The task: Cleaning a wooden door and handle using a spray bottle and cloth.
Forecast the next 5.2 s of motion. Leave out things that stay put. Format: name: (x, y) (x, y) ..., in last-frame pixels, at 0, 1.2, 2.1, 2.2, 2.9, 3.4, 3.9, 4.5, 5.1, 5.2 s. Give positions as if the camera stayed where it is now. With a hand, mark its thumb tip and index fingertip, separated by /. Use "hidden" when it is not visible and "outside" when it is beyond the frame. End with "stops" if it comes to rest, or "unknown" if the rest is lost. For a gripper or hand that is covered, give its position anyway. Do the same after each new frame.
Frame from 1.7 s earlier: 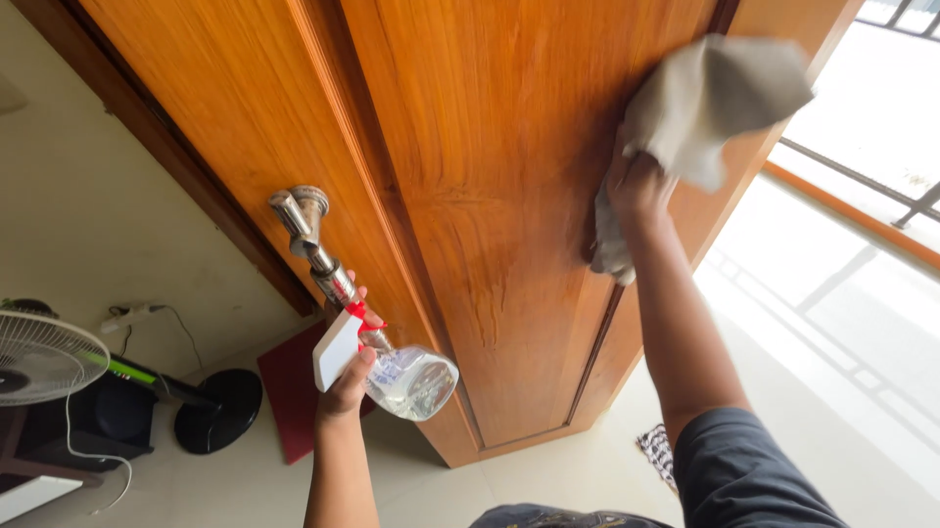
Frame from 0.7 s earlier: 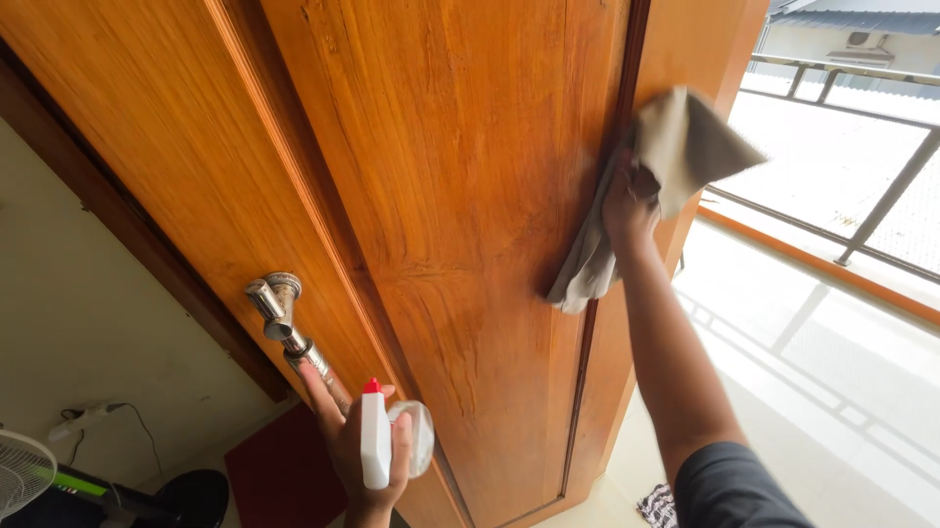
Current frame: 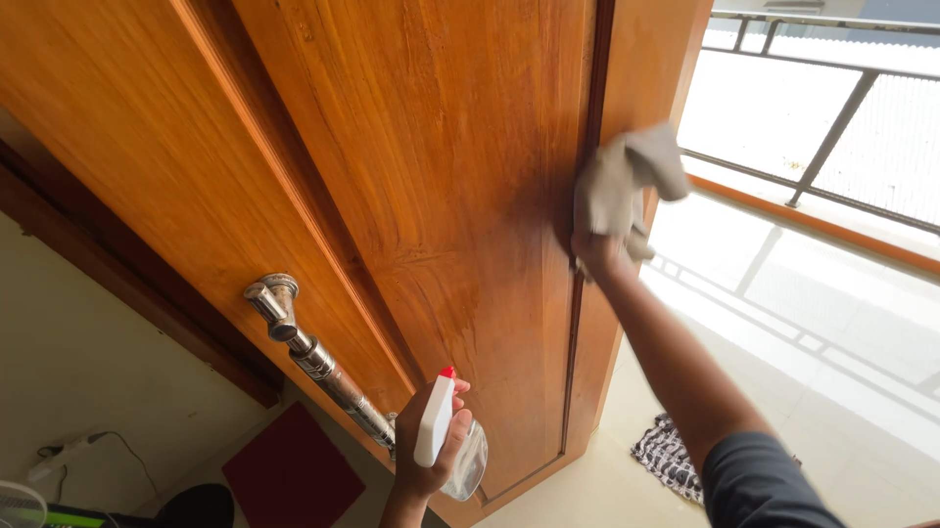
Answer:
clear spray bottle with white and red trigger head: (449, 440) (560, 389) (551, 382) (552, 378) (542, 391) (581, 383) (580, 383) (555, 398) (538, 410) (535, 411)
gray cleaning cloth: (624, 188) (632, 130) (591, 172) (574, 109) (666, 153) (628, 333) (637, 185) (625, 321) (650, 154) (635, 207)
left hand: (464, 411)/(458, 378) (568, 361)/(553, 326) (552, 346)/(531, 318) (551, 342)/(530, 314) (538, 355)/(514, 329) (585, 349)/(574, 332) (583, 357)/(563, 325) (561, 371)/(550, 353) (540, 382)/(521, 353) (537, 383)/(520, 356)
right hand: (590, 217)/(603, 196) (590, 165)/(591, 125) (576, 164)/(577, 130) (565, 126)/(562, 82) (648, 132)/(648, 116) (617, 324)/(618, 310) (630, 148)/(631, 144) (595, 318)/(596, 312) (586, 189)/(581, 162) (586, 185)/(583, 158)

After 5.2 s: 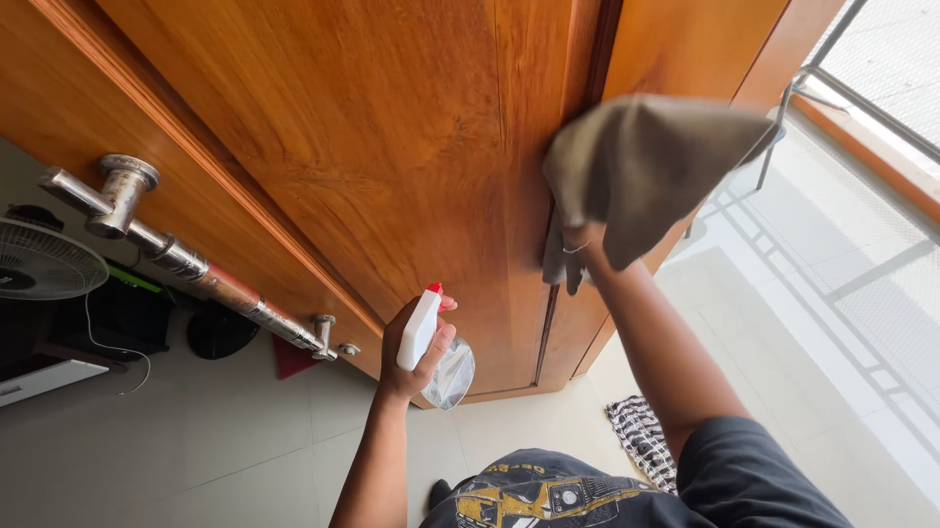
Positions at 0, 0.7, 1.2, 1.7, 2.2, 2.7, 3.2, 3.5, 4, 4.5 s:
clear spray bottle with white and red trigger head: (436, 352) (423, 347) (311, 365) (284, 373) (273, 363) (259, 364) (245, 371) (244, 366) (223, 371) (220, 379)
gray cleaning cloth: (639, 169) (652, 142) (604, 260) (549, 182) (523, 249) (508, 102) (436, 279) (451, 310) (349, 143) (374, 325)
left hand: (450, 327)/(445, 294) (434, 320)/(426, 291) (325, 334)/(299, 310) (283, 342)/(250, 307) (280, 336)/(260, 301) (268, 342)/(260, 308) (258, 352)/(254, 316) (262, 343)/(257, 309) (238, 354)/(246, 318) (227, 363)/(245, 323)
right hand: (590, 124)/(590, 87) (616, 55)/(629, 23) (550, 249)/(559, 247) (522, 196)/(528, 177) (504, 188)/(512, 166) (453, 106)/(458, 70) (408, 279)/(413, 253) (426, 316)/(432, 293) (294, 159)/(288, 119) (338, 314)/(352, 297)

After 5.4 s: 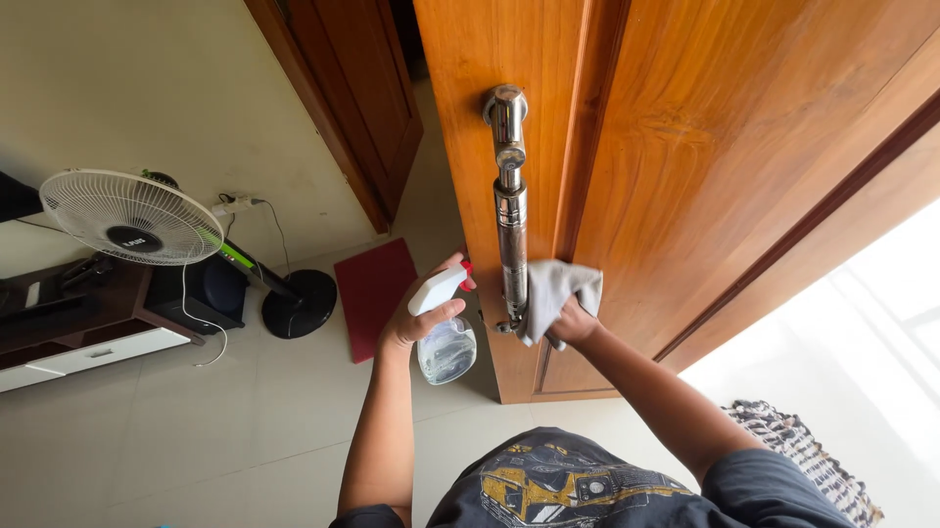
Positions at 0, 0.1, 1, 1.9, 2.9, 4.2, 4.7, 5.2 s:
clear spray bottle with white and red trigger head: (444, 326) (445, 326) (455, 328) (456, 333) (454, 328) (472, 338) (486, 334) (488, 329)
gray cleaning cloth: (557, 296) (558, 306) (572, 371) (644, 322) (592, 293) (765, 45) (617, 301) (766, 103)
left hand: (459, 309)/(462, 255) (461, 309)/(465, 255) (469, 310)/(471, 256) (470, 315)/(468, 261) (467, 311)/(465, 258) (491, 325)/(501, 277) (500, 324)/(509, 308) (502, 318)/(510, 288)
right hand: (528, 310)/(522, 276) (530, 320)/(521, 284) (581, 354)/(571, 349) (645, 317)/(643, 304) (565, 328)/(556, 321) (729, 74)/(739, 52) (600, 330)/(591, 326) (726, 127)/(747, 120)

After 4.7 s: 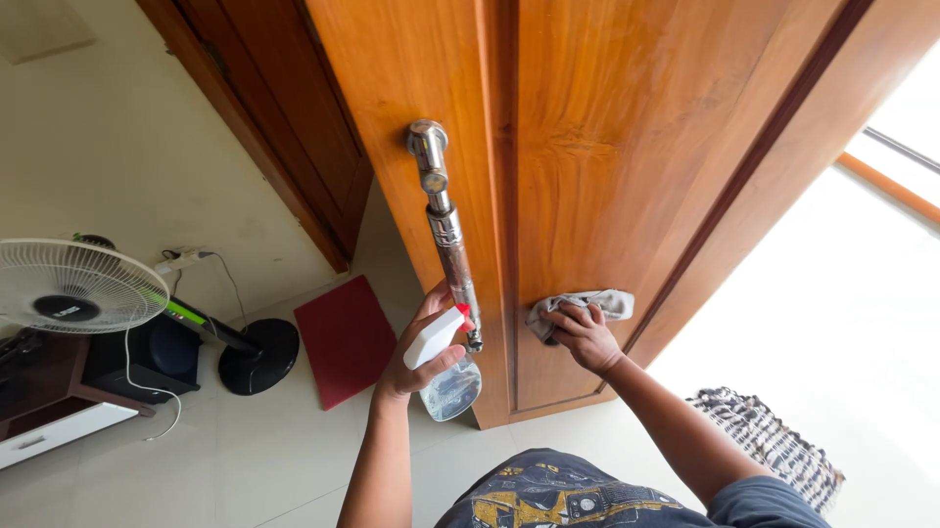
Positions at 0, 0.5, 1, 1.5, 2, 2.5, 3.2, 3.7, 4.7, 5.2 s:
clear spray bottle with white and red trigger head: (445, 367) (449, 360) (454, 360) (455, 367) (469, 365) (487, 380) (555, 374) (586, 367) (611, 344) (623, 345)
gray cleaning cloth: (577, 309) (674, 114) (590, 289) (701, 155) (658, 241) (680, 227) outside (680, 290) (715, 276) (853, 113)
left hand: (458, 355)/(466, 336) (462, 347)/(466, 316) (463, 346)/(471, 324) (464, 349)/(473, 330) (474, 341)/(476, 309) (484, 353)/(477, 316) (550, 345)/(524, 313) (587, 336)/(574, 308) (623, 318)/(613, 288) (631, 322)/(621, 291)
right hand: (565, 340)/(556, 338) (643, 139)/(660, 131) (587, 315)/(590, 310) (679, 172)/(699, 132) (665, 257)/(698, 228) (649, 242)/(666, 213) (765, 37)/outside (673, 300)/(677, 287) (697, 281)/(711, 263) (799, 124)/(849, 105)

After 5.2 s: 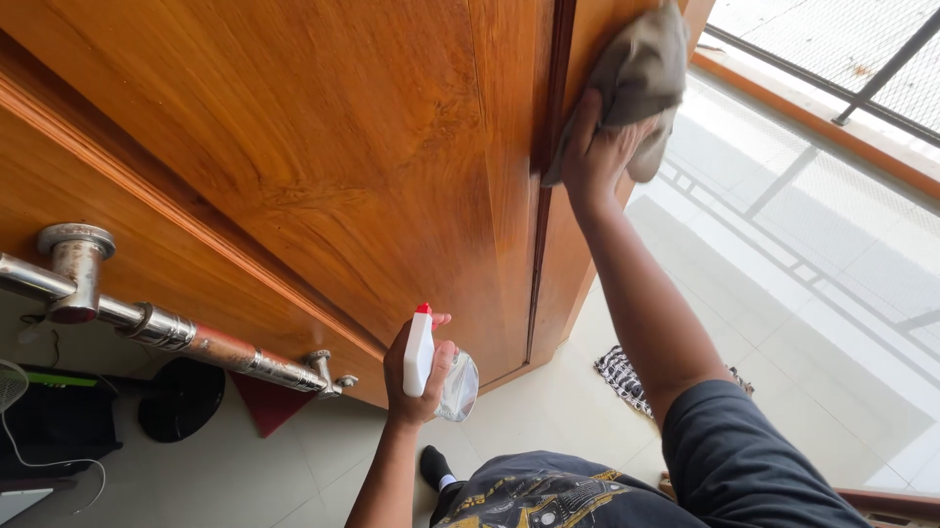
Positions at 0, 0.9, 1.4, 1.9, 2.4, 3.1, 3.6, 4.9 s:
clear spray bottle with white and red trigger head: (441, 371) (463, 349) (480, 344) (397, 340) (334, 423) (274, 429) (266, 428) (231, 396)
gray cleaning cloth: (639, 81) (653, 100) (587, 303) (613, 379) (494, 267) (435, 302) (258, 178) (285, 337)
left hand: (448, 345)/(435, 312) (480, 324)/(472, 294) (508, 313)/(501, 291) (416, 297)/(403, 278) (340, 378)/(329, 367) (285, 398)/(269, 352) (281, 397)/(274, 365) (249, 369)/(251, 335)
right hand: (590, 99)/(637, 71) (611, 113)/(631, 96) (581, 295)/(590, 287) (612, 364)/(618, 360) (480, 280)/(483, 260) (421, 326)/(408, 322) (239, 216)/(195, 161) (254, 333)/(261, 331)

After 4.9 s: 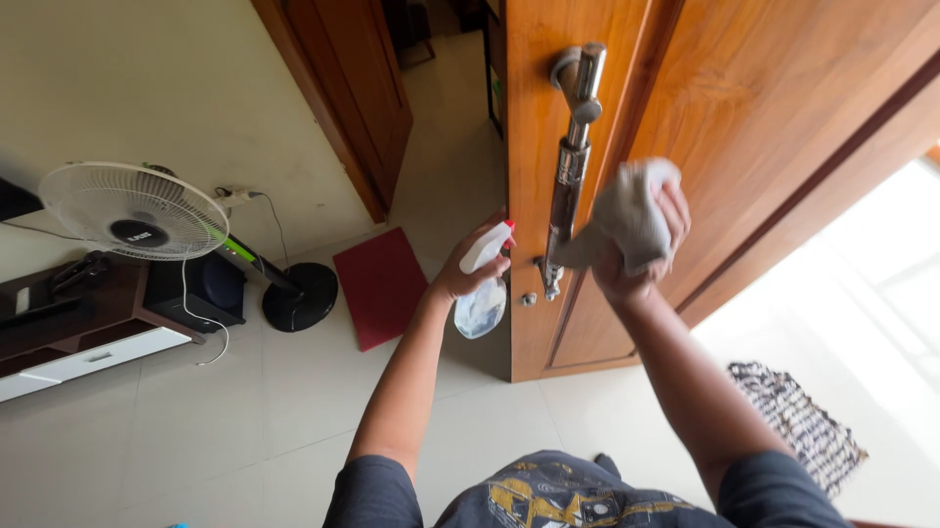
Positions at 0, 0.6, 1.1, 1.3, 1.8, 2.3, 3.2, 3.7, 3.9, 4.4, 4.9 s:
clear spray bottle with white and red trigger head: (482, 283) (474, 289) (433, 270) (431, 253) (425, 239) (420, 284) (462, 326) (444, 301) stops
gray cleaning cloth: (629, 217) (543, 322) (460, 168) (478, 181) (489, 298) (475, 302) (541, 365) (501, 318) (514, 318) (501, 305) (534, 320)
left hand: (506, 263)/(512, 234) (494, 275)/(504, 240) (458, 253)/(463, 214) (457, 246)/(468, 199) (437, 241)/(462, 211) (429, 286)/(460, 252) (480, 325)/(483, 306) (457, 295)/(466, 274) stops
right hand: (590, 210)/(609, 207) (539, 335)/(535, 324) (439, 198)/(445, 173) (458, 200)/(470, 172) (486, 318)/(488, 290) (469, 308)/(473, 293) (533, 367)/(539, 357) (495, 328)/(507, 311) (503, 313)/(511, 305) (493, 306)/(508, 296) (519, 321)/(529, 311)

